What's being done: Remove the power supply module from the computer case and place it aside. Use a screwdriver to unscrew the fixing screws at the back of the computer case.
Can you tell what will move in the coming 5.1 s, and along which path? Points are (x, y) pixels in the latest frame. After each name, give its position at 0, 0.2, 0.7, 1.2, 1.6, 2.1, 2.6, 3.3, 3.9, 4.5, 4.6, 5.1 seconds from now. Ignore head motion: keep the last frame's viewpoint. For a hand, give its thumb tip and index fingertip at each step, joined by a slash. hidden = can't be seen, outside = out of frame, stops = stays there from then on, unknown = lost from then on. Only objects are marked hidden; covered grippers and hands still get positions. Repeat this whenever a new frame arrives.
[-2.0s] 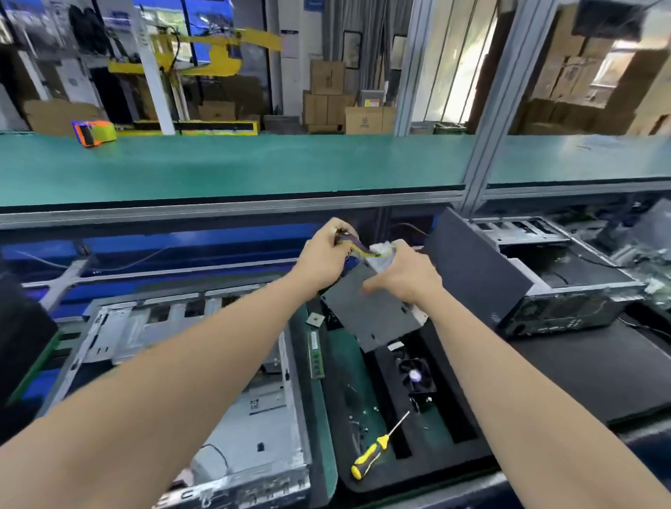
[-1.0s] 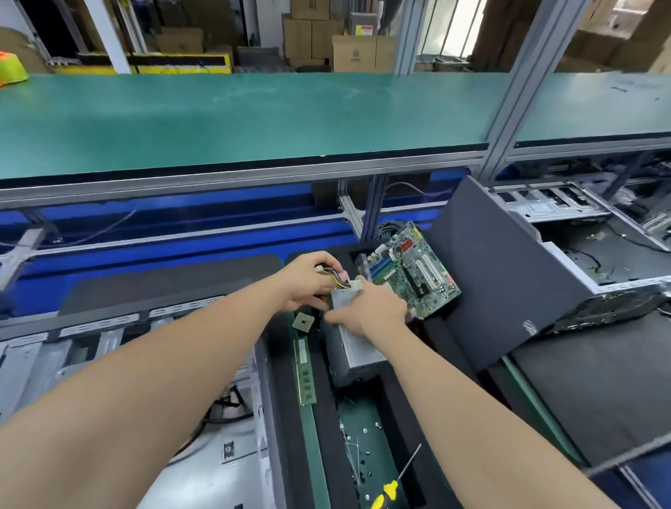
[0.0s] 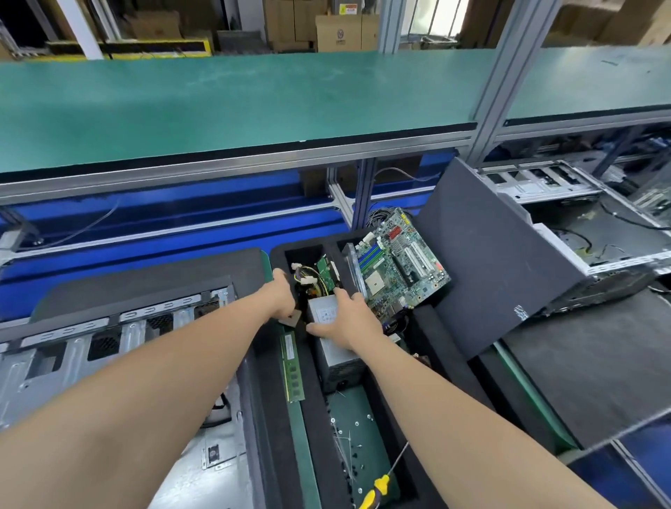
yellow-handled screwdriver: (382, 484) (382, 484) (382, 484) (382, 484) (382, 484) (382, 484) (380, 483) (315, 445) outside outside outside outside
left hand: (289, 299)/(292, 288) (295, 304)/(293, 289) (304, 319)/(282, 311) (282, 338)/(276, 340) (286, 346)/(283, 345) (341, 414)/(336, 416) (371, 487)/outside (285, 472)/(303, 475) outside outside outside outside
right hand: (307, 326)/(338, 290) (312, 330)/(338, 289) (314, 328)/(338, 289) (313, 328)/(338, 289) (327, 335)/(345, 300) (384, 383)/(392, 386) (395, 478)/(404, 494) (315, 411)/(289, 424) outside outside outside outside

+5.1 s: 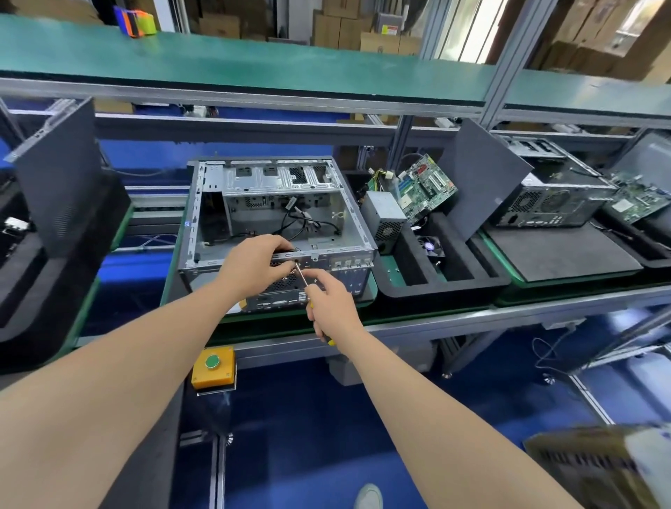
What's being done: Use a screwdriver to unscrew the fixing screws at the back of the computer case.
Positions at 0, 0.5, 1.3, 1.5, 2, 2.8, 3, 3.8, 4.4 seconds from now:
yellow-handled screwdriver: (311, 300) (311, 295) (310, 286) (314, 296) (320, 295) (310, 301) (310, 298) (306, 288) (316, 298)
right hand: (314, 288)/(300, 272) (318, 287)/(302, 259) (314, 282)/(300, 257) (311, 286)/(291, 290) (303, 280)/(300, 281) (305, 292)/(292, 301) (301, 283)/(295, 293) (304, 292)/(305, 301) (307, 286)/(289, 281)

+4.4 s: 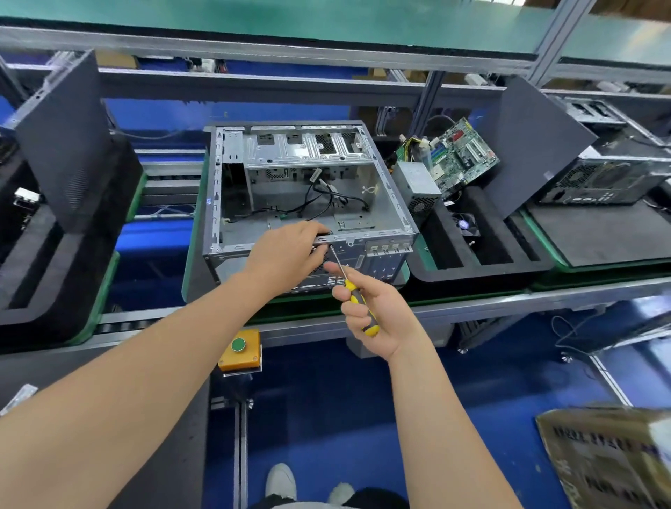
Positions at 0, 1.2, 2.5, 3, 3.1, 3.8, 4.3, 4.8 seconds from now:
yellow-handled screwdriver: (352, 288) (346, 293) (343, 273) (349, 289) (350, 287) (344, 295) (341, 296) (354, 286)
right hand: (344, 276)/(324, 269) (343, 287)/(328, 297) (343, 268)/(342, 286) (340, 278)/(327, 285) (341, 274)/(331, 279) (340, 270)/(328, 282) (336, 268)/(325, 273) (342, 270)/(331, 272)

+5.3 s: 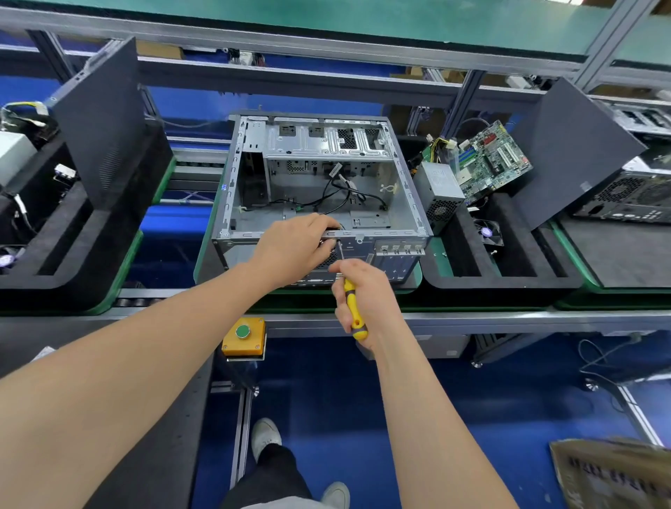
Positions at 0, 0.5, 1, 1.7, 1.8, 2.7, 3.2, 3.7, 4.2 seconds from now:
yellow-handled screwdriver: (349, 289) (348, 289) (356, 285) (346, 266) (346, 266) (357, 284) (352, 285) (356, 281) (350, 287)
right hand: (346, 267)/(333, 272) (343, 261)/(337, 271) (346, 266)/(340, 270) (349, 269)/(351, 275) (350, 266)/(350, 274) (345, 267)/(334, 270) (347, 262)/(341, 271) (347, 265)/(334, 265) (350, 270)/(338, 285)

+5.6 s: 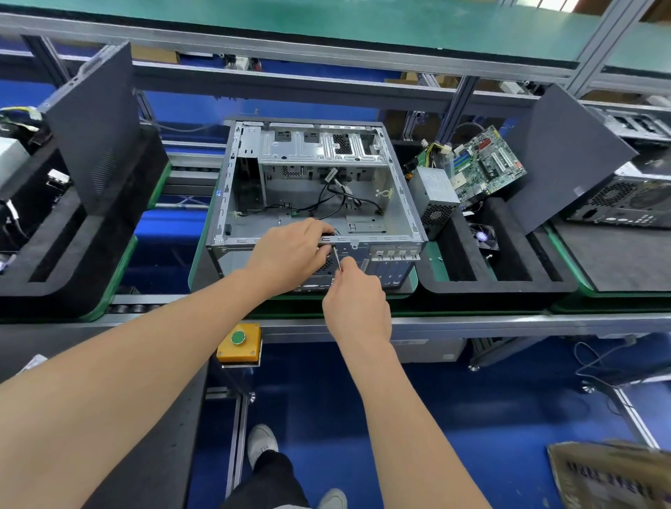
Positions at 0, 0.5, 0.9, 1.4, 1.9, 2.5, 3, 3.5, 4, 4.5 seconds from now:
yellow-handled screwdriver: (341, 270) (346, 291) (342, 279) (338, 266) (347, 289) (342, 269) (342, 294) (342, 282) (341, 270) (343, 299)

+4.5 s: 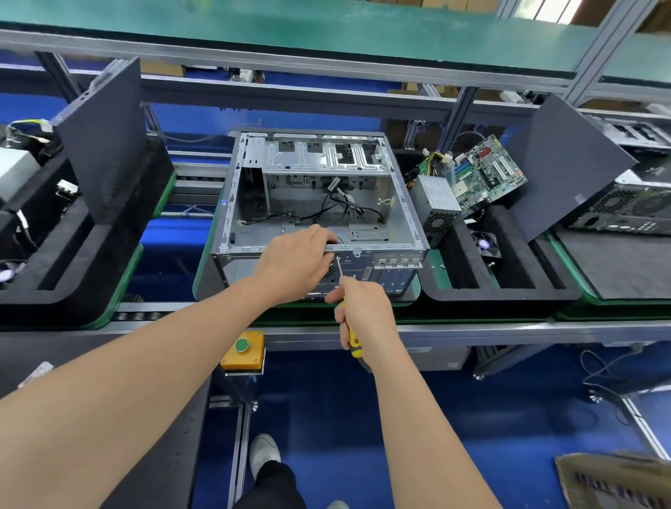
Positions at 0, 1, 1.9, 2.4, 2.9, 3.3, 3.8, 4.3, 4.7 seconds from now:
yellow-handled screwdriver: (346, 306) (343, 276) (343, 276) (343, 276) (347, 306) (346, 293) (345, 278) (348, 306) (353, 303)
right hand: (347, 286)/(332, 303) (345, 288)/(347, 292) unknown

